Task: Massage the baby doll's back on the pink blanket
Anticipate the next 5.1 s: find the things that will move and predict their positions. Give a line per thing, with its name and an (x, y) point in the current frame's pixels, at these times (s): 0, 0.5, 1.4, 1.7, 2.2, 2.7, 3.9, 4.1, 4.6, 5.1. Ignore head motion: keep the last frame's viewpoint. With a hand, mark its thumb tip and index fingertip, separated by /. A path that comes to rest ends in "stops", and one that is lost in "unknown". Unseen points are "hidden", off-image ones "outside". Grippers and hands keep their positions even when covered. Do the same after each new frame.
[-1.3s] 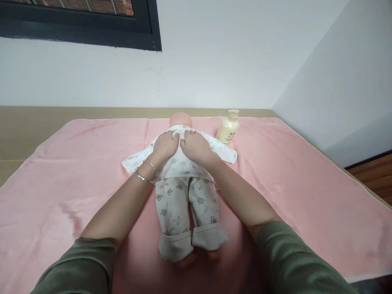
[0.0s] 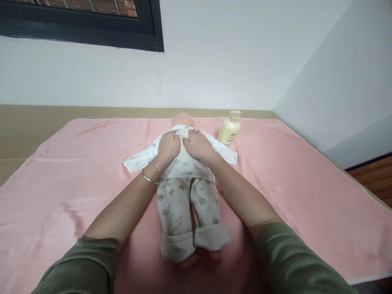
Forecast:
left hand: (175, 135)/(179, 136) (175, 135)/(180, 134) (178, 135)/(179, 137) (182, 140)/(181, 139) (184, 141)/(182, 136) (180, 139)/(180, 137) (179, 135)/(179, 139) (183, 142)/(181, 144) (179, 135)/(179, 137) (180, 135)/(179, 136)
right hand: (184, 137)/(188, 133) (187, 131)/(190, 132) (187, 134)/(189, 135) (188, 135)/(191, 133) (189, 131)/(190, 135) (188, 136)/(191, 134) (186, 142)/(185, 141) (187, 135)/(189, 136) (186, 142)/(185, 138) (187, 133)/(189, 133)

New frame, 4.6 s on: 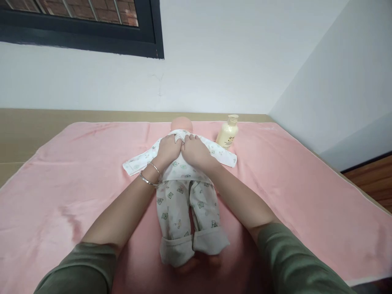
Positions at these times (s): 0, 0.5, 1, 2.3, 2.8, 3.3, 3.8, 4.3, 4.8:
right hand: (185, 145)/(184, 141) (186, 136)/(188, 136) (186, 137)/(188, 137) (188, 136)/(188, 134) (185, 141)/(186, 134) (183, 142)/(184, 136) (186, 137)/(189, 134) (187, 133)/(188, 134) (185, 145)/(183, 142)

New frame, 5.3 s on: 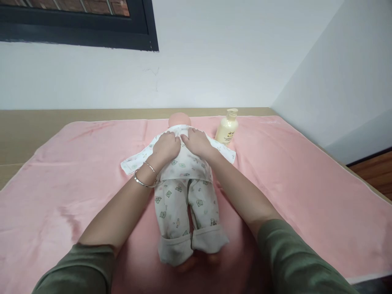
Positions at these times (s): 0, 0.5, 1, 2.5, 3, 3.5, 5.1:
left hand: (176, 137)/(176, 140) (175, 136)/(176, 134) (175, 137)/(175, 133) (171, 137)/(177, 135) (172, 138)/(177, 140) (172, 135)/(178, 135) (184, 118)/(199, 118)
right hand: (181, 134)/(187, 133) (182, 135)/(186, 131) (183, 135)/(186, 131) (181, 139)/(179, 129) (182, 137)/(179, 133) (184, 137)/(178, 129) (224, 106)/(220, 113)

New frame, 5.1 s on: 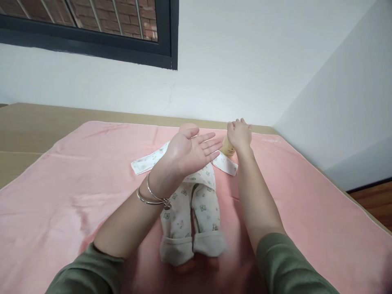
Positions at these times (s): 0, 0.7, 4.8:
left hand: (200, 130)/(210, 131) (191, 126)/(203, 124) unknown

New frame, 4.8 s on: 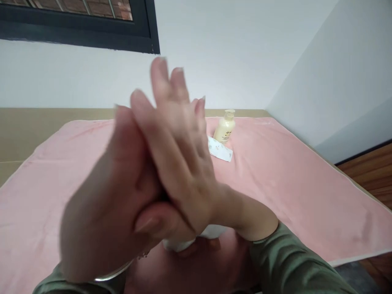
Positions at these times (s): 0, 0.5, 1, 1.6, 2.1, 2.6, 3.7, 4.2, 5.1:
baby doll in white printed pajamas: (210, 163) (210, 163) (210, 163) (187, 172) stops

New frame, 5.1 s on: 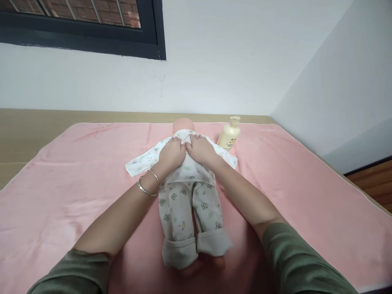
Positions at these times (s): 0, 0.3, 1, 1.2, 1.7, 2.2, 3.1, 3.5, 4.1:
left hand: (182, 144)/(185, 147) (178, 139)/(180, 145) (181, 141)/(180, 142) (182, 141)/(180, 139) (181, 141)/(180, 138) (181, 141)/(179, 136) (181, 141)/(182, 146) stops
right hand: (187, 142)/(190, 139) (187, 146)/(186, 149) (187, 142)/(188, 141) (187, 141)/(189, 136) (187, 141)/(188, 135) (187, 142)/(189, 133) (186, 142)/(186, 144) stops

